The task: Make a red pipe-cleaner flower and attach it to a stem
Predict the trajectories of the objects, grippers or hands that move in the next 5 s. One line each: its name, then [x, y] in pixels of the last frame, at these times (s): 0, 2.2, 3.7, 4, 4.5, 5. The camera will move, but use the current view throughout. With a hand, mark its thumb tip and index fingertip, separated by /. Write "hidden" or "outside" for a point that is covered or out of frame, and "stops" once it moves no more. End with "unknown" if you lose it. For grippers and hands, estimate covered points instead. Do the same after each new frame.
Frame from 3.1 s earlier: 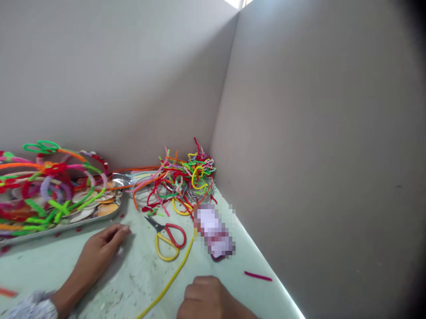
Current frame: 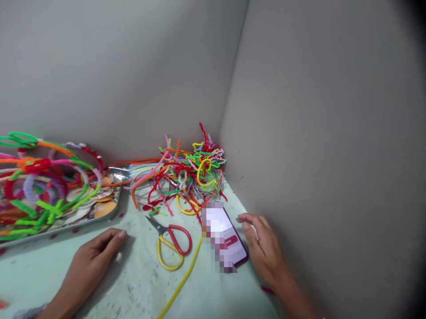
left hand: [130, 235]/[126, 241] [122, 235]/[122, 249] [128, 235]/[126, 244] stops
right hand: [245, 226]/[238, 221] [234, 220]/[232, 215] [231, 224]/[225, 219] [229, 224]/[223, 219] [230, 224]/[223, 219] [233, 222]/[227, 218]

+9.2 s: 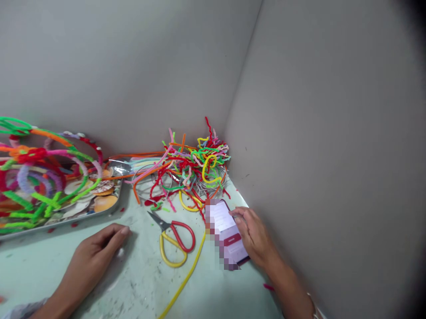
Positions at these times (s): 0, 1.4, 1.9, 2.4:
right hand: [238, 219]/[232, 214] [246, 241]/[239, 228] outside outside

